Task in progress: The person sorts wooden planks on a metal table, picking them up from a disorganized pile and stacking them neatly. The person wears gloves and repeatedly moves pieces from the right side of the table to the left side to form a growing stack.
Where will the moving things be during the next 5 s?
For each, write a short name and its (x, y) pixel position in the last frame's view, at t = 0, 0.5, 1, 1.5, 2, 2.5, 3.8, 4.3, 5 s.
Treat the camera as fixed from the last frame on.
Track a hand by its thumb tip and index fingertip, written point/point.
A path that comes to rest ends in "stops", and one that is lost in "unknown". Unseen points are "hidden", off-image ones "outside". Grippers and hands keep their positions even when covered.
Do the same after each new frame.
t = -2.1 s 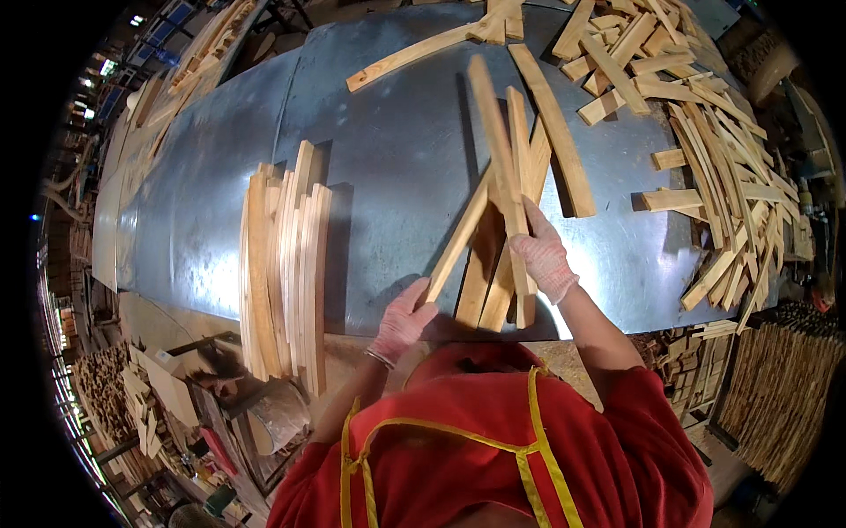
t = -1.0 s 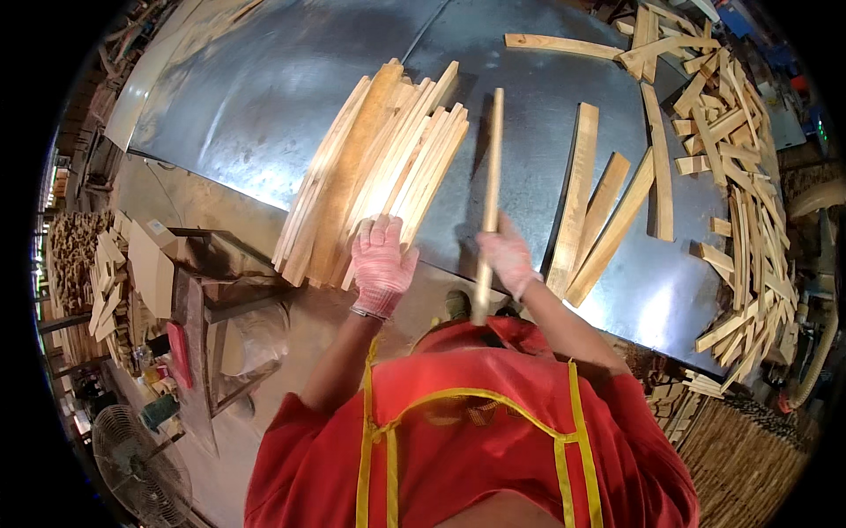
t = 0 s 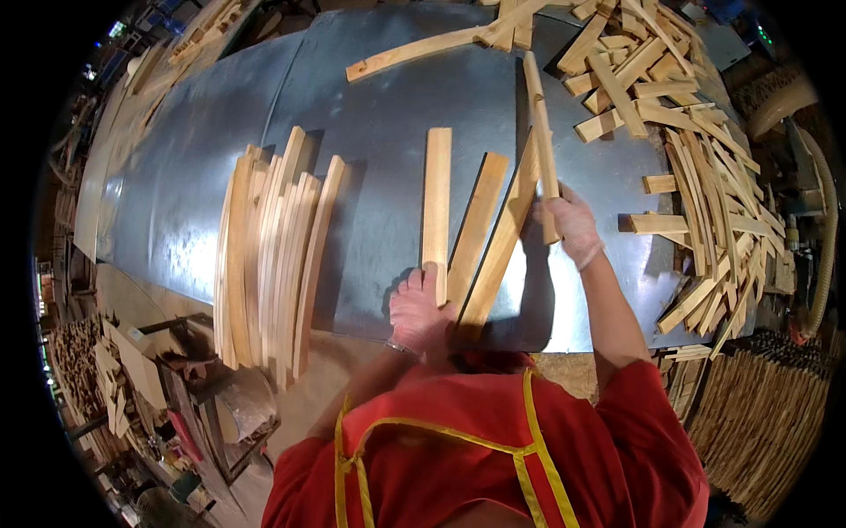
pale wooden plank: (436, 214) (366, 233) (318, 269) (318, 269) (325, 260) (318, 254) hidden hidden hidden
brownish wooden plank: (476, 231) (476, 231) (476, 231) (476, 231) (476, 231) (476, 231) (499, 180) hidden hidden
long yellowish wooden plank: (502, 242) (502, 242) (501, 237) (494, 241) (378, 243) (319, 261) (324, 256) hidden hidden
wide curved wooden plank: (543, 145) (465, 225) (397, 221) (356, 235) (301, 241) (301, 241) hidden hidden hidden
bunch of curved wooden planks: (621, 87) (621, 87) (621, 87) (621, 87) (621, 87) (621, 87) (621, 87) (619, 86) (608, 108)
left hand: (446, 307)/(426, 265) (363, 310)/(350, 284) (404, 322)/(387, 284) (336, 313)/(336, 286) (333, 327)/(326, 297) (305, 329)/(275, 302) (395, 309)/(394, 292) (461, 227)/(449, 199) (593, 88)/(576, 69)
right hand: (544, 206)/(548, 184) (454, 300)/(454, 287) (486, 261)/(514, 234) (506, 258)/(495, 228) (385, 280)/(388, 254) (332, 283)/(352, 259) (466, 247)/(463, 234) (623, 64)/(633, 74) (613, 83)/(623, 87)

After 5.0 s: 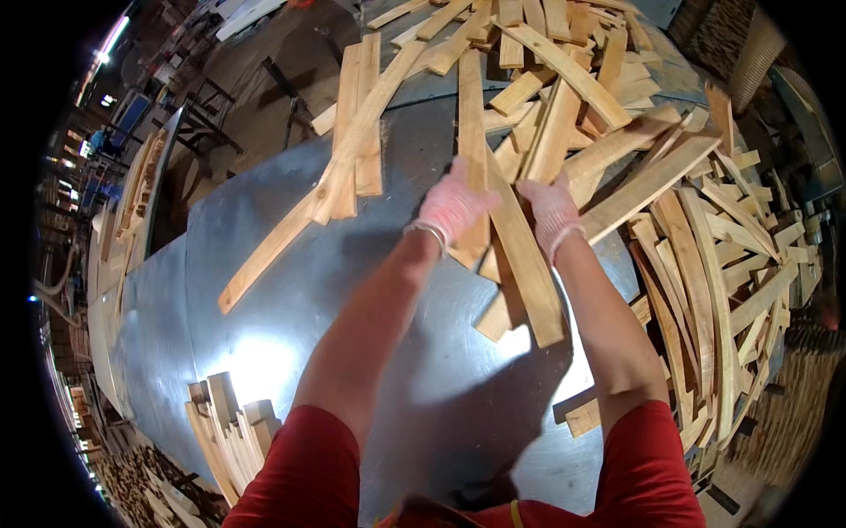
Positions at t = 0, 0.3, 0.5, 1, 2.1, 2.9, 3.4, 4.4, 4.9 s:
bunch of curved wooden planks: (529, 211) (540, 297) (534, 317) (534, 317) (478, 359) stops
bunch of flat wooden planks: (357, 125) (357, 125) (357, 125) (401, 163) (328, 187) (319, 275) (440, 263) (336, 267) (362, 376)
long bowed wooden plank: hidden hidden hidden (368, 93) (368, 93) (355, 106) (407, 104) (415, 148) (397, 409)
knotted wooden plank: (471, 125) (471, 125) (471, 125) (471, 125) (471, 125) (471, 125) (519, 84) (408, 156) (364, 406)
left hand: (493, 203)/(465, 171) (492, 404)/(480, 350) (394, 251)/(364, 211) (413, 250)/(370, 204) (273, 281)/(279, 230) (282, 399)/(274, 336) (365, 402)/(358, 341) (364, 378)/(354, 347) (389, 463)/(368, 415)
right hand: (519, 184)/(542, 167) (535, 397)/(561, 349) (529, 422)/(568, 377) (526, 421)/(570, 378) (517, 318)/(529, 269) (525, 199)/(540, 169) (499, 146)/(529, 122) (429, 212)/(444, 187) (401, 483)/(404, 458)

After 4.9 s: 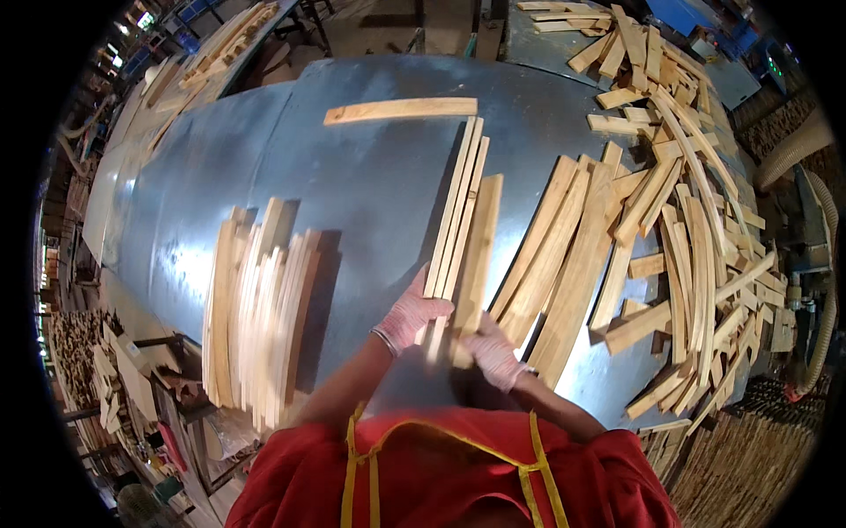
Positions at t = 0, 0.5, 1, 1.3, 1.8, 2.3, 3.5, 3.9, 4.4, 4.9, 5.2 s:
bunch of curved wooden planks: (542, 251) (542, 251) (542, 251) (542, 251) (514, 266) (463, 283) (357, 351) (377, 333) (389, 309) (297, 329) (290, 302)
bunch of flat wooden planks: (452, 231) (365, 325) (310, 327) (306, 345) (306, 345) (306, 345) hidden hidden hidden hidden hidden
long bowed wooden plank: (476, 264) (577, 31) hidden hidden hidden hidden hidden hidden hidden hidden hidden
knotted wooden plank: (460, 244) (357, 351) (310, 341) (312, 357) hidden hidden hidden hidden hidden hidden hidden
slim wooden plank: hidden hidden hidden (522, 259) (490, 290) (351, 331) (308, 368) (308, 368) (308, 368) hidden hidden
left hand: (451, 310)/(443, 266) (356, 425)/(343, 378) (344, 417)/(323, 384) (404, 397)/(390, 362) (499, 356)/(476, 329) (356, 402)/(343, 380) (261, 406)/(270, 373) (272, 395)/(262, 370) (269, 392)/(260, 371) (308, 397)/(278, 362) (297, 387)/(278, 353)
right hand: (453, 336)/(456, 318) (433, 267)/(438, 260) (322, 346)/(335, 319) (560, 270)/(591, 254) (502, 330)/(528, 300) (436, 327)/(447, 291) (355, 303)/(374, 288) (349, 294)/(365, 285) (360, 261)/(373, 246) (286, 349)/(302, 321) (298, 403)/(303, 382)

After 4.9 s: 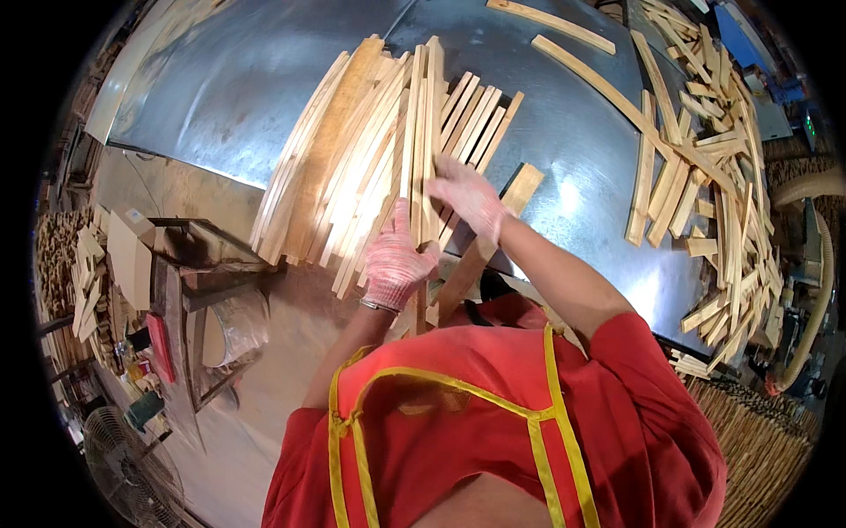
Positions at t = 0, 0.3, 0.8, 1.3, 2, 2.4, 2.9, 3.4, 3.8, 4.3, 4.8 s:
bunch of curved wooden planks: (423, 172) (454, 129) hidden hidden hidden hidden hidden hidden hidden hidden hidden
short wooden plank: (486, 240) (486, 240) (508, 202) (472, 199) (460, 218) stops
long arched wooden plank: (628, 106) (628, 106) (628, 106) (628, 106) (628, 106) (628, 106) (604, 80) (575, 173) hidden hidden hidden
tan wooden plank: hidden hidden (739, 175) (739, 175) (696, 185) (673, 174) (568, 138) (563, 181) hidden hidden hidden
flat knotted wooden plank: (642, 169) (642, 169) (642, 169) (642, 169) (642, 169) (642, 169) (642, 169) (642, 169) (642, 169) (613, 189) (556, 162)
pair of wooden planks: (674, 195) (674, 195) (674, 195) (674, 195) (674, 195) (674, 195) (674, 195) (674, 195) (674, 195) (674, 195) (640, 176)
left hand: (432, 247)/(397, 201) (444, 223)/(422, 180) (514, 244)/(505, 208) (464, 227)/(460, 195) (471, 266)/(473, 230) (549, 249)/(542, 209) (543, 210)/(530, 196) (558, 272)/(549, 252) (532, 281)/(527, 255) (566, 239)/(555, 227) (531, 243)/(525, 233)
right hand: (436, 177)/(448, 158) (453, 238)/(442, 222) (680, 125)/(679, 123) (660, 153)/(672, 143) (678, 168)/(681, 182) (644, 184)/(638, 184) (635, 138)/(639, 116) (559, 240)/(546, 235) (703, 120)/(712, 121) (641, 176)/(628, 167) (626, 210)/(643, 191)

